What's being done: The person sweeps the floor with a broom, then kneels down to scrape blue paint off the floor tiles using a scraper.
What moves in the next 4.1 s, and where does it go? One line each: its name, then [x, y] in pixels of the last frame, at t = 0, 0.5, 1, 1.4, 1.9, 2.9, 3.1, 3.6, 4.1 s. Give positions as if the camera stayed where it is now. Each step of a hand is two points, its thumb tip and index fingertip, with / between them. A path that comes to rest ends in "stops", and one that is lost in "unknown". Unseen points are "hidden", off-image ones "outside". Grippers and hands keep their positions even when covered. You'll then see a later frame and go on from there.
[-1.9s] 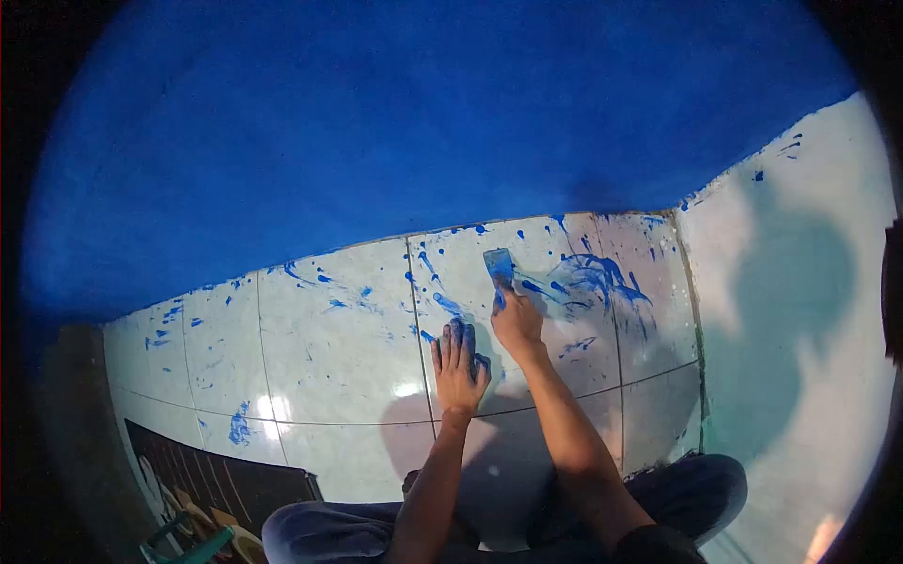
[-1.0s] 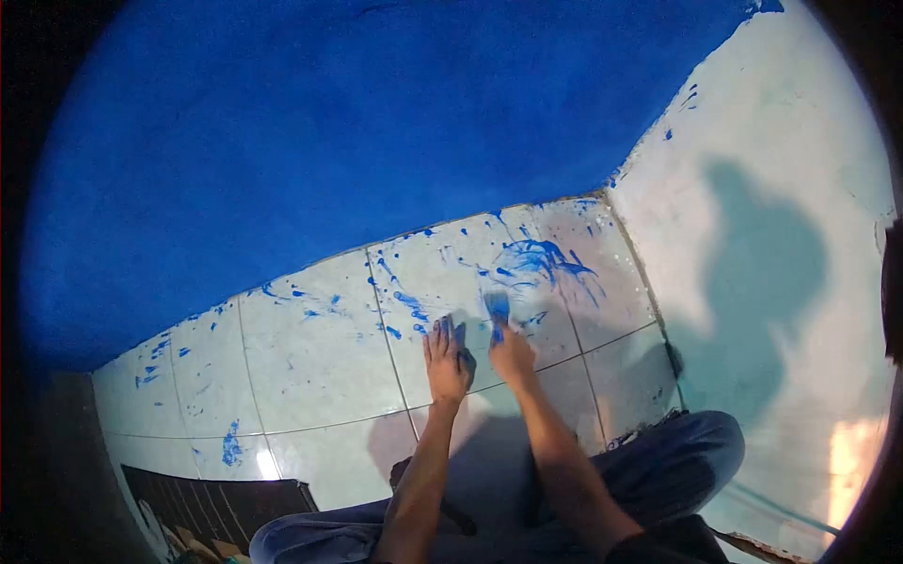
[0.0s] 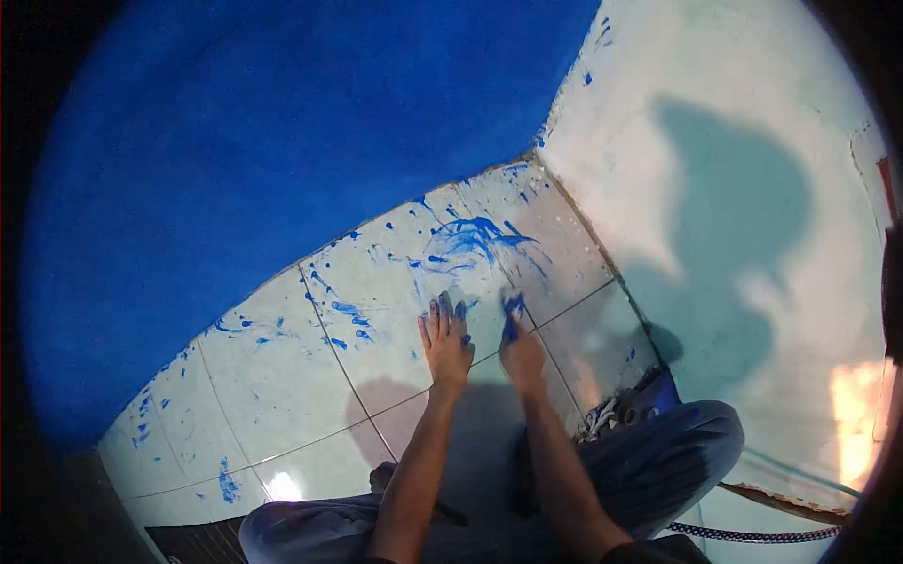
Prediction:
paint-stained scraper: [514, 313] [540, 331] [545, 312] [541, 328] [539, 297] [546, 244] [546, 239] [561, 246] [563, 238]
left hand: [467, 340]/[457, 305] [509, 333]/[514, 302] [512, 332]/[513, 303] [515, 332]/[515, 303] [508, 311]/[507, 286] [511, 291]/[518, 259] [512, 290]/[517, 259] [513, 293]/[519, 259] [535, 253]/[530, 225]
right hand: [508, 337]/[513, 322] [533, 342]/[538, 333] [539, 335]/[541, 324] [537, 344]/[540, 333] [532, 318]/[533, 310] [546, 270]/[542, 262] [545, 266]/[542, 250] [561, 258]/[558, 249] [561, 254]/[560, 244]

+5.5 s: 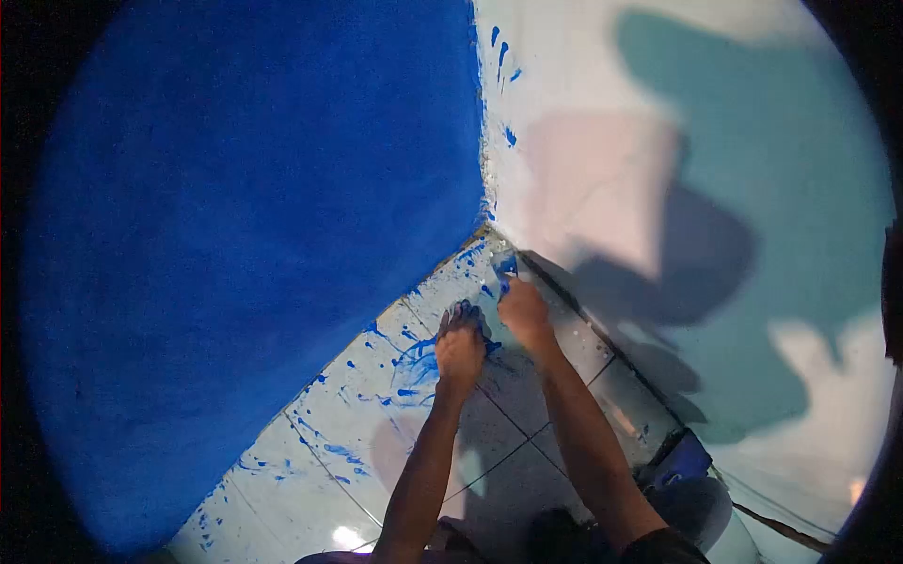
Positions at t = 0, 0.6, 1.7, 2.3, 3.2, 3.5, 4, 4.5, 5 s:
paint-stained scraper: [505, 271] [493, 266] [497, 306] [514, 384] [496, 391] [502, 391] [497, 356] [505, 383] [486, 349]
left hand: [474, 332]/[474, 309] [471, 329]/[471, 307] [456, 358]/[450, 334] [471, 417]/[464, 392] [462, 417]/[443, 384] [461, 416]/[441, 377] stops
right hand: [511, 306]/[509, 295] [499, 295]/[496, 284] [503, 334]/[503, 322] [518, 409]/[517, 397] [500, 412]/[499, 391] [508, 416]/[506, 393] [507, 394]/[503, 374] [512, 406]/[505, 380] [498, 389]/[494, 372]

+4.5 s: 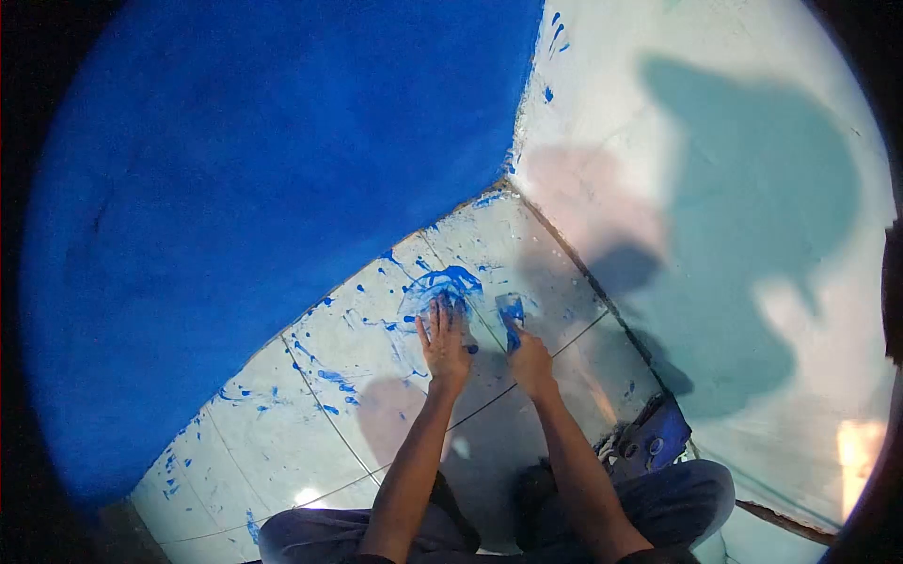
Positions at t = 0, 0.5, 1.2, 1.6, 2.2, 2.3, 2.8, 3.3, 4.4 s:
paint-stained scraper: [511, 314] [495, 283] [484, 308] [479, 304] [464, 291] [476, 317] [461, 324] [438, 294] [437, 286]
left hand: [465, 342]/[458, 301] [464, 344]/[453, 302] [463, 342]/[448, 303] [464, 341]/[445, 301] [463, 341]/[439, 302] [464, 340]/[438, 302] [437, 359]/[399, 320] stops
right hand: [515, 336]/[510, 312] [502, 321]/[499, 307] [492, 339]/[487, 314] [488, 333]/[479, 308] [473, 323]/[466, 295] [481, 343]/[472, 319] [468, 350]/[460, 325] [447, 325]/[440, 301] [446, 317]/[445, 300]

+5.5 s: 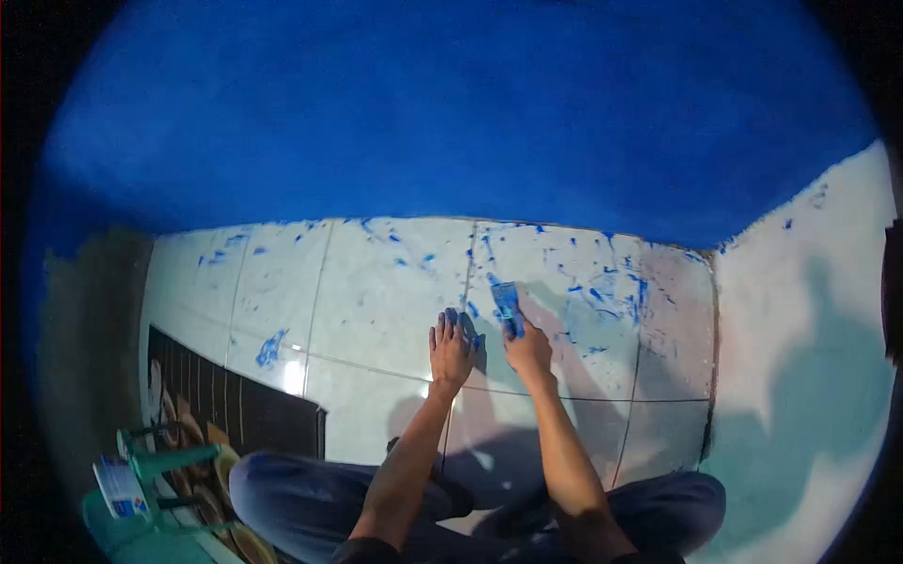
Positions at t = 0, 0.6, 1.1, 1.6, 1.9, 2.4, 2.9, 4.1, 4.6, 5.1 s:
paint-stained scraper: [506, 302] [483, 314] [479, 333] [477, 341] [481, 326] [500, 345] [498, 347] [523, 338] [501, 352] [503, 358]
left hand: [476, 337]/[459, 312] [460, 351]/[446, 316] stops
right hand: [506, 328]/[518, 310] [479, 339]/[481, 323] [472, 353]/[477, 333] [472, 362]/[473, 337] [477, 346]/[486, 323] [508, 375]/[507, 345] [491, 372]/[496, 348] [521, 364]/[526, 332] [500, 381]/[503, 362] [499, 380]/[501, 360]

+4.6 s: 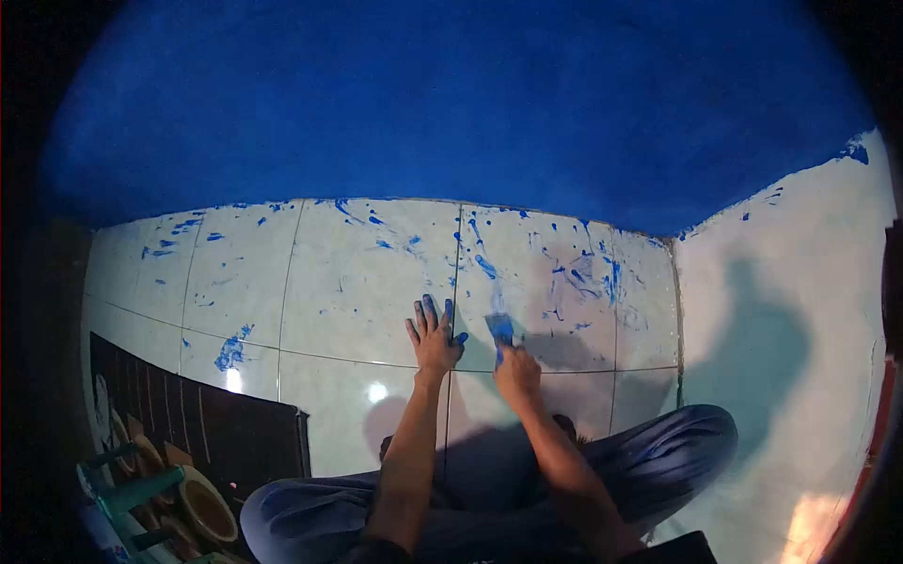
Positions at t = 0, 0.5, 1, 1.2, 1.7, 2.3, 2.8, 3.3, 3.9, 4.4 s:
paint-stained scraper: [501, 331] [503, 337] [493, 275] [494, 306] [487, 277] [478, 229] [478, 242] [473, 219] [473, 231] [476, 241]
left hand: [462, 335]/[447, 298] [465, 330]/[452, 292] [464, 310]/[451, 271] [463, 305]/[452, 268] [454, 288]/[447, 253] [456, 281]/[450, 246] stops
right hand: [502, 360]/[502, 341] [503, 359]/[500, 340] [491, 307]/[490, 290] [492, 329]/[491, 306] [485, 301]/[482, 278] [480, 258]/[474, 236] [477, 265]/[472, 244] [471, 250]/[467, 225] [473, 252]/[468, 229] [474, 272]/[470, 245]

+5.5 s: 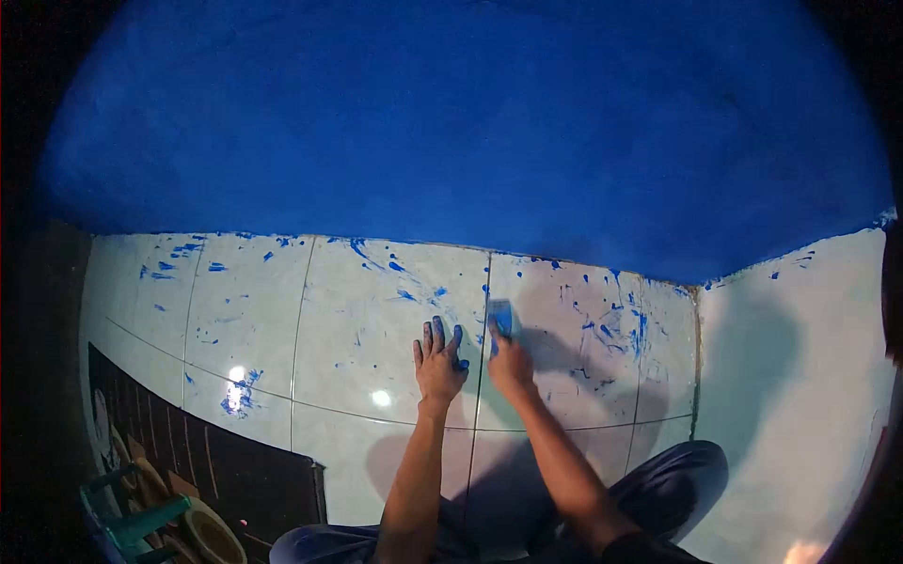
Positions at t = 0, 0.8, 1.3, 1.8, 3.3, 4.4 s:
paint-stained scraper: [501, 319] [504, 303] [503, 316] [498, 338] [501, 349] [544, 385]
left hand: [464, 363]/[458, 325] [464, 362]/[459, 324] [466, 363]/[460, 325] [465, 366]/[462, 330] [466, 365]/[464, 331] [511, 384]/[509, 358]
right hand: [500, 346]/[493, 317] [497, 340]/[494, 307] [497, 356]/[495, 321] [494, 374]/[491, 343] [497, 384]/[492, 351] [540, 411]/[543, 383]

